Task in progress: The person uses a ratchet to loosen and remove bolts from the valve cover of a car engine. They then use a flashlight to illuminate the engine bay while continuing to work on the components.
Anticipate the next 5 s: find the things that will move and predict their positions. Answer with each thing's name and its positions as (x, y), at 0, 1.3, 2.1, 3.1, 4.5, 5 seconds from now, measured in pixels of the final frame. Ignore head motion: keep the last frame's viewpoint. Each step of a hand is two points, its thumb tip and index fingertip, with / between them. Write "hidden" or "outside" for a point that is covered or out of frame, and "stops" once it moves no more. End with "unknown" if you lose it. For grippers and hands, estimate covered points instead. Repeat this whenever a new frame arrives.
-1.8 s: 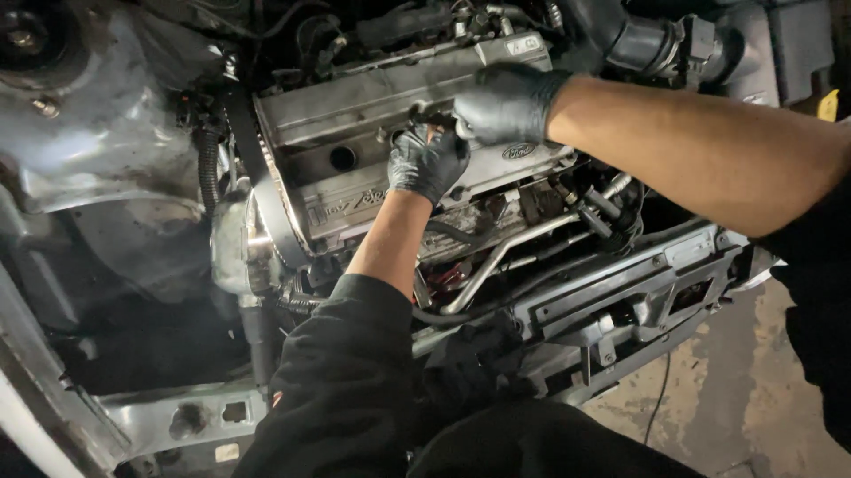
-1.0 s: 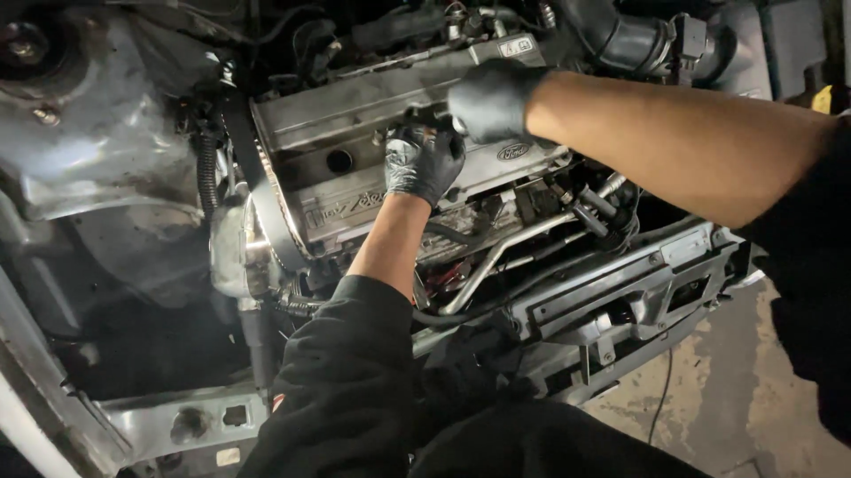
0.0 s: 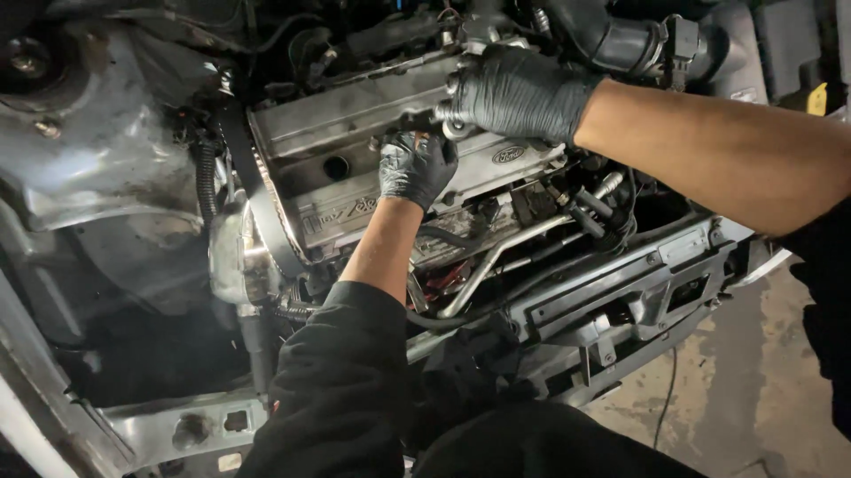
ratchet wrench with grey handle: (471, 66) (489, 98) (495, 96) (513, 92) (479, 151) (442, 122)
left hand: (449, 138)/(437, 133) (449, 140)/(440, 135) (453, 137)/(444, 135) (468, 154)/(443, 121) (466, 201)/(457, 195) (462, 196)/(455, 198)
right hand: (461, 113)/(457, 102) (451, 124)/(448, 113) (447, 118)/(464, 119) (509, 134)/(513, 105) (462, 189)/(460, 177) (459, 182)/(449, 180)

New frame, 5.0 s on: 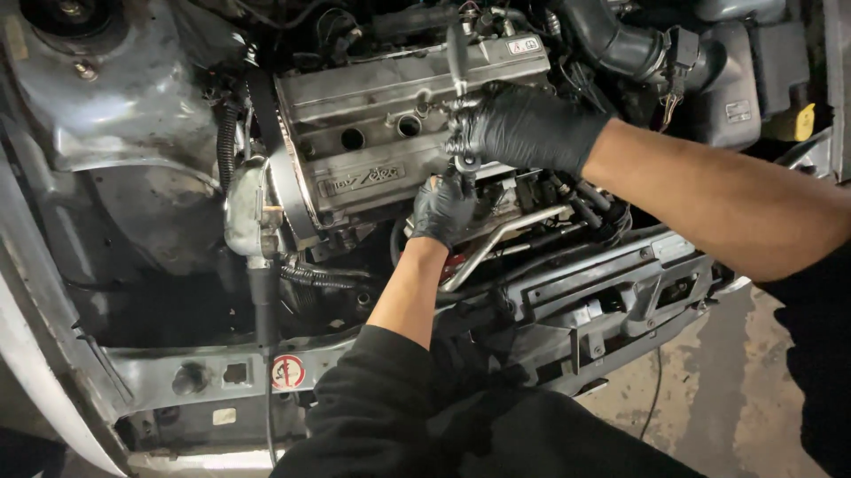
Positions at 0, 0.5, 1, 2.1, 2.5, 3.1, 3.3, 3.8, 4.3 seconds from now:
ratchet wrench with grey handle: (461, 96) (474, 97) (469, 103) (494, 138) (439, 114) (424, 121) (490, 140) (512, 136) (489, 125)
left hand: (468, 176)/(462, 178) (468, 182)/(461, 175) (489, 177)/(486, 167) (470, 180)/(472, 172) (470, 178)/(472, 169) (469, 174)/(469, 164) (471, 177)/(474, 167) (472, 176)/(474, 164) (471, 170)/(473, 167)
right hand: (471, 152)/(462, 152) (474, 160)/(459, 149) (478, 159)/(459, 158) (475, 167)/(471, 158) (465, 174)/(456, 159) (467, 178)/(448, 174) (476, 170)/(475, 161) (480, 172)/(477, 161) (468, 172)/(465, 159)

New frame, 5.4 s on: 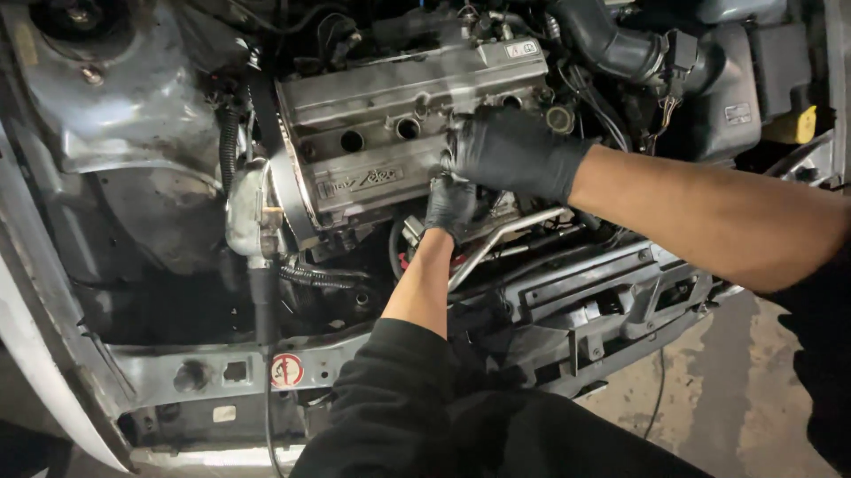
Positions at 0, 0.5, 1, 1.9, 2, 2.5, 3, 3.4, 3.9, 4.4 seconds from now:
ratchet wrench with grey handle: (460, 112) (450, 106) (451, 107) (481, 100) (492, 99) (429, 122) (447, 108) (468, 99) (507, 142) (519, 125)
left hand: (470, 174)/(477, 161) (467, 171)/(473, 160) (466, 172)/(469, 162) (488, 177)/(486, 164) (464, 166)/(470, 162) (464, 161)/(471, 152) (462, 168)/(474, 157) (470, 169)/(476, 158) (466, 157)/(477, 146) (438, 256)/(410, 212)
right hand: (461, 169)/(453, 160) (467, 170)/(447, 166) (470, 176)/(459, 173) (468, 169)/(470, 154) (471, 170)/(471, 155) (467, 167)/(456, 164) (474, 168)/(476, 165) (475, 173)/(469, 169) (480, 180)/(480, 169) (483, 166)/(482, 166)

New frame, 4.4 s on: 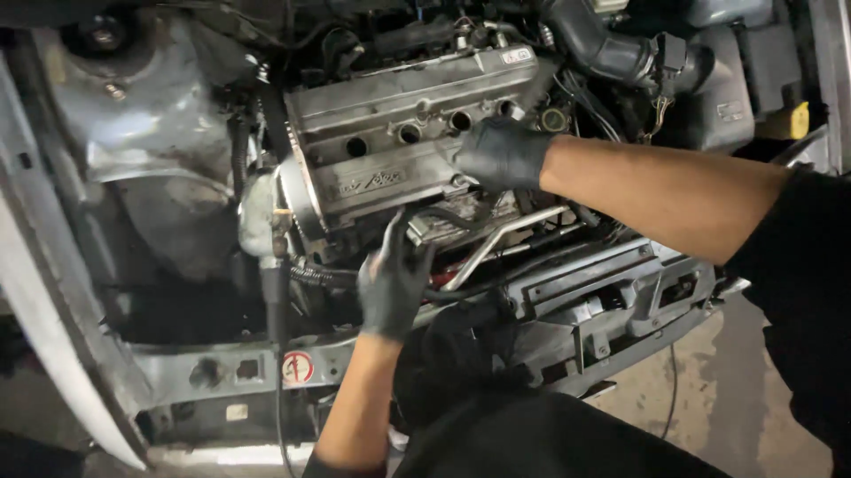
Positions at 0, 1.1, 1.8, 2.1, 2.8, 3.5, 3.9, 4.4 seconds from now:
ratchet wrench with grey handle: (505, 127) (422, 198) (407, 156) (372, 142) (384, 143) (398, 171) (401, 169) (326, 166)
left hand: (435, 246)/(408, 206) (403, 375)/(389, 351) (423, 237)/(404, 218) (413, 224)/(413, 210) (419, 195)/(409, 185) (405, 195)/(405, 189) stops
right hand: (474, 166)/(473, 167) (412, 225)/(393, 189) (399, 202)/(373, 193) (371, 214)/(356, 209) (394, 194)/(385, 189) (389, 210)/(386, 196) (379, 213)/(373, 203) (371, 221)/(346, 213)

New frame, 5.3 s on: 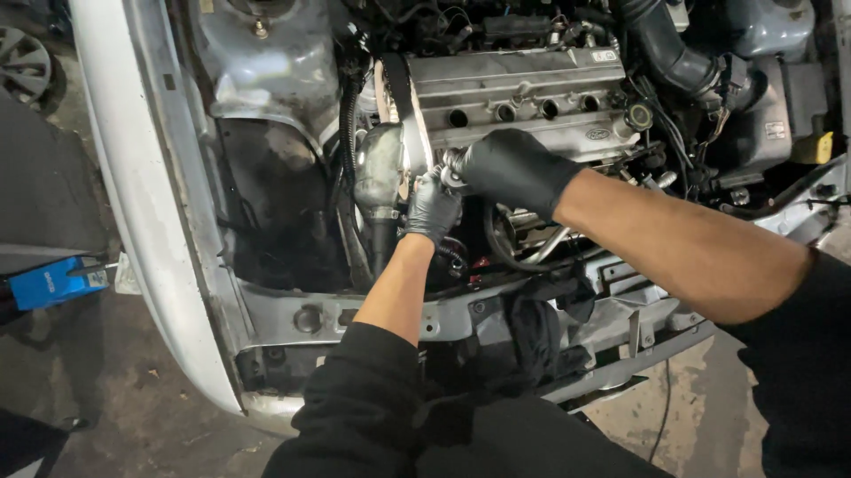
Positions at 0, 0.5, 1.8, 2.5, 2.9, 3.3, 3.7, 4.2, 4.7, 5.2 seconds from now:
ratchet wrench with grey handle: (487, 149) (488, 129) (466, 124) (418, 114) (474, 135) (485, 145) (447, 109) (486, 143) (480, 162) (472, 165)
left hand: (461, 182)/(464, 165) (459, 182)/(458, 168) (464, 168)/(460, 166) (457, 166)/(454, 166) (460, 173)/(452, 166) (457, 171)/(458, 169) (449, 169)/(446, 165) (453, 174)/(450, 167) (464, 176)/(457, 165) (454, 178)/(452, 173)
right hand: (467, 170)/(462, 158) (457, 172)/(450, 164) (466, 164)/(458, 156) (453, 171)/(441, 165) (464, 167)/(460, 161) (461, 173)/(463, 165) (457, 174)/(443, 167) (456, 177)/(451, 167) (462, 181)/(461, 165) (453, 177)/(463, 168)

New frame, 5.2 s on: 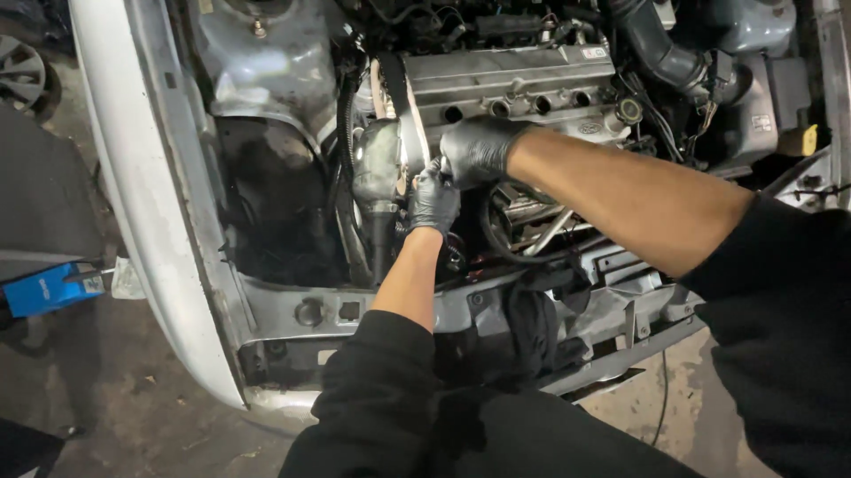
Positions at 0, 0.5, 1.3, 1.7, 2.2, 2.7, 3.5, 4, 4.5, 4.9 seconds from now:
ratchet wrench with grey handle: (465, 157) (463, 156) (467, 122) (466, 137) (496, 121) (459, 123) (463, 116) (431, 105) (462, 102) (455, 105)
left hand: (448, 172)/(446, 167) (448, 180)/(449, 168) (447, 185)/(448, 174) (456, 204)/(450, 199) (450, 156)/(441, 137) (461, 171)/(456, 149) (417, 145)/(436, 138) (414, 149)/(429, 138) (416, 151)/(431, 140) (429, 158)/(434, 143)
right hand: (447, 169)/(457, 161) (457, 172)/(460, 167) (451, 144)/(447, 142) (451, 158)/(457, 150) (446, 154)/(429, 129) (472, 134)/(449, 111) (453, 158)/(442, 140) (449, 155)/(445, 150) (452, 157)/(449, 154) (455, 160)/(452, 155)

